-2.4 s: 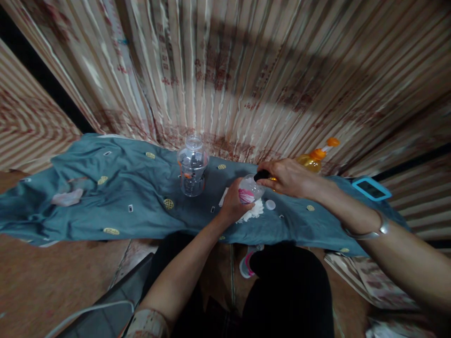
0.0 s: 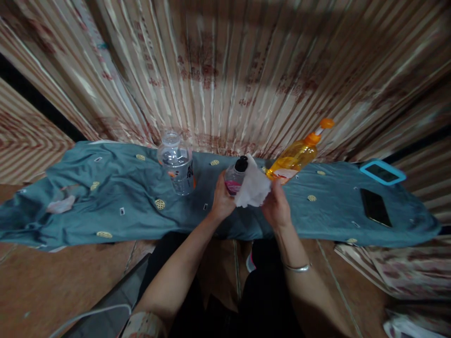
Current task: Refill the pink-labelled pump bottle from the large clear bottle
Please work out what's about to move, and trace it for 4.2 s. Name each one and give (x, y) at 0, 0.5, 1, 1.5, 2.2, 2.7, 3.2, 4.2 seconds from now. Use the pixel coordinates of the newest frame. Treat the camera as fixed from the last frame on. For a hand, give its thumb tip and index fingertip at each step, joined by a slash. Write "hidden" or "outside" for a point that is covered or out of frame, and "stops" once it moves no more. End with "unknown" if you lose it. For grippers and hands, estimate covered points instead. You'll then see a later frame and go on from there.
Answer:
pink-labelled pump bottle: (235, 179) (247, 184) (248, 184) (252, 188) (253, 190) (250, 187) stops
white tissue: (253, 187) (249, 174) (248, 194) (248, 191) (247, 187) (250, 200) (261, 179) (249, 172)
left hand: (244, 192)/(232, 172) (250, 207)/(237, 178) (245, 209)/(234, 181) (247, 220)/(243, 192) (245, 217)/(244, 189) (246, 215)/(240, 189) (248, 219)/(240, 189) (247, 210)/(233, 182)
right hand: (271, 179)/(256, 176) (241, 176)/(252, 166) (248, 190)/(250, 183) unknown

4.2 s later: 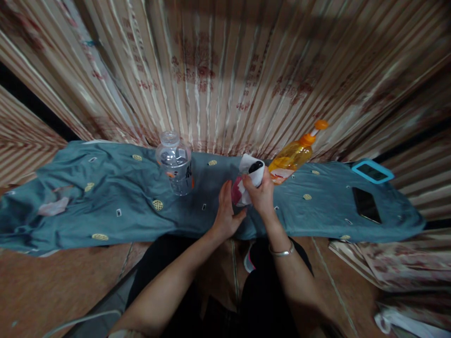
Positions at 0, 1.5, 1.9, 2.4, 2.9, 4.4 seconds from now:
pink-labelled pump bottle: (245, 185) (243, 183) (247, 182) (248, 182) (243, 184) (228, 181)
white tissue: (249, 172) (246, 200) (263, 173) (258, 183) (246, 200) (247, 186)
left hand: (246, 210)/(232, 181) (238, 206)/(232, 171) (242, 214)/(235, 180) (241, 212)/(237, 182) (243, 195)/(231, 173) (236, 186)/(223, 172)
right hand: (243, 175)/(250, 172) (241, 197)/(241, 186) (251, 180)/(255, 171) (248, 184)/(252, 175) (239, 196)/(241, 185) (249, 184)/(244, 183)

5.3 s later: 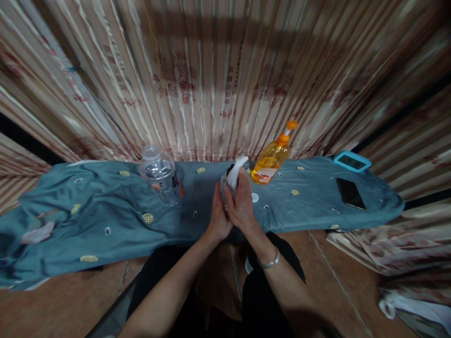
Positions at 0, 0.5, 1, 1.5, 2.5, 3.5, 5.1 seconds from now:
pink-labelled pump bottle: (227, 185) (234, 186) (231, 190) (221, 189) (244, 187) (276, 184) (273, 178)
white tissue: (235, 172) (240, 167) (241, 187) (232, 202) (244, 216) (232, 201) (233, 205)
right hand: (225, 189)/(237, 168) (234, 182)/(241, 165) (231, 196)/(234, 182) (232, 192)/(225, 192) (240, 200)/(243, 190) (265, 200)/(267, 192) (239, 205)/(240, 198)

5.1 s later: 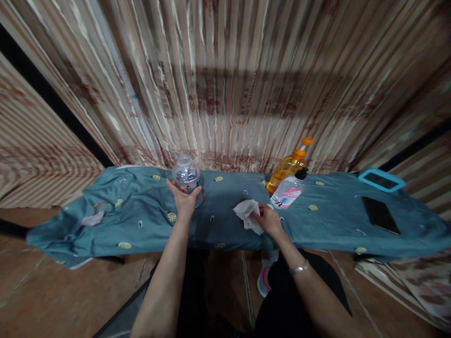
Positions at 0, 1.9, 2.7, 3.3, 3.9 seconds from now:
large clear plastic bottle: (187, 180) (230, 192) (223, 188) (230, 189) (233, 190)
white bottle cap: (270, 207) (270, 207) (253, 191) (234, 173) (239, 174)
left hand: (200, 185)/(168, 176) (239, 206)/(226, 191) (231, 201)/(218, 187) (232, 205)/(221, 185) (234, 206)/(224, 184)
right hand: (254, 213)/(256, 207) (243, 196)/(237, 200) (265, 212)/(260, 206) (238, 180)/(228, 166) (235, 181)/(243, 176)

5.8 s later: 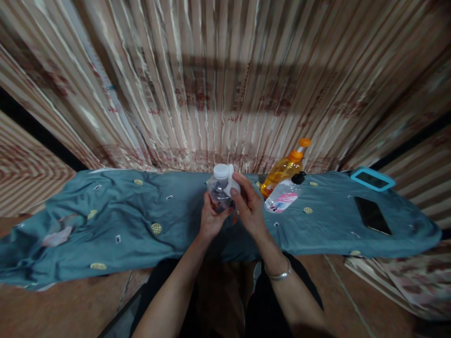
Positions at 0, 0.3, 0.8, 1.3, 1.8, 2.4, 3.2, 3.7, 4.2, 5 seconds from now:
large clear plastic bottle: (221, 192) (238, 209) (236, 203) (228, 207) (240, 213) (235, 210) (253, 234) (242, 214) (219, 200) (227, 200)
white tissue: (231, 183) (240, 189) (253, 196) (244, 200) (247, 206) (251, 212) (242, 208) (256, 204) (228, 199) (241, 190)
white bottle cap: (221, 171) (244, 184) (243, 183) (228, 179) (245, 186) (237, 193) (258, 208) (246, 194) (224, 182) (230, 179)
left hand: (234, 208)/(217, 189) (243, 227)/(229, 199) (236, 218)/(224, 195) (240, 222)/(223, 193) (250, 235)/(232, 198) (241, 228)/(224, 194) (263, 259)/(253, 222) (255, 239)/(241, 210) (231, 214)/(204, 190) (235, 213)/(212, 189)

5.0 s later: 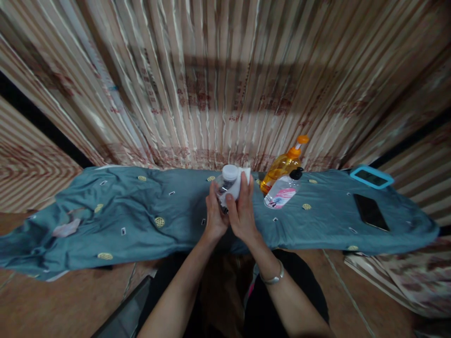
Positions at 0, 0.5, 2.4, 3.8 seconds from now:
white tissue: (240, 183) (236, 211) (233, 213) (237, 216)
white bottle cap: (230, 173) (238, 179) (235, 173) (235, 164)
left hand: (234, 207)/(212, 184) (240, 215)/(217, 189) unknown
right hand: (229, 196)/(243, 174) (233, 213)/(247, 193) (227, 220)/(237, 200) (241, 200)/(227, 204)

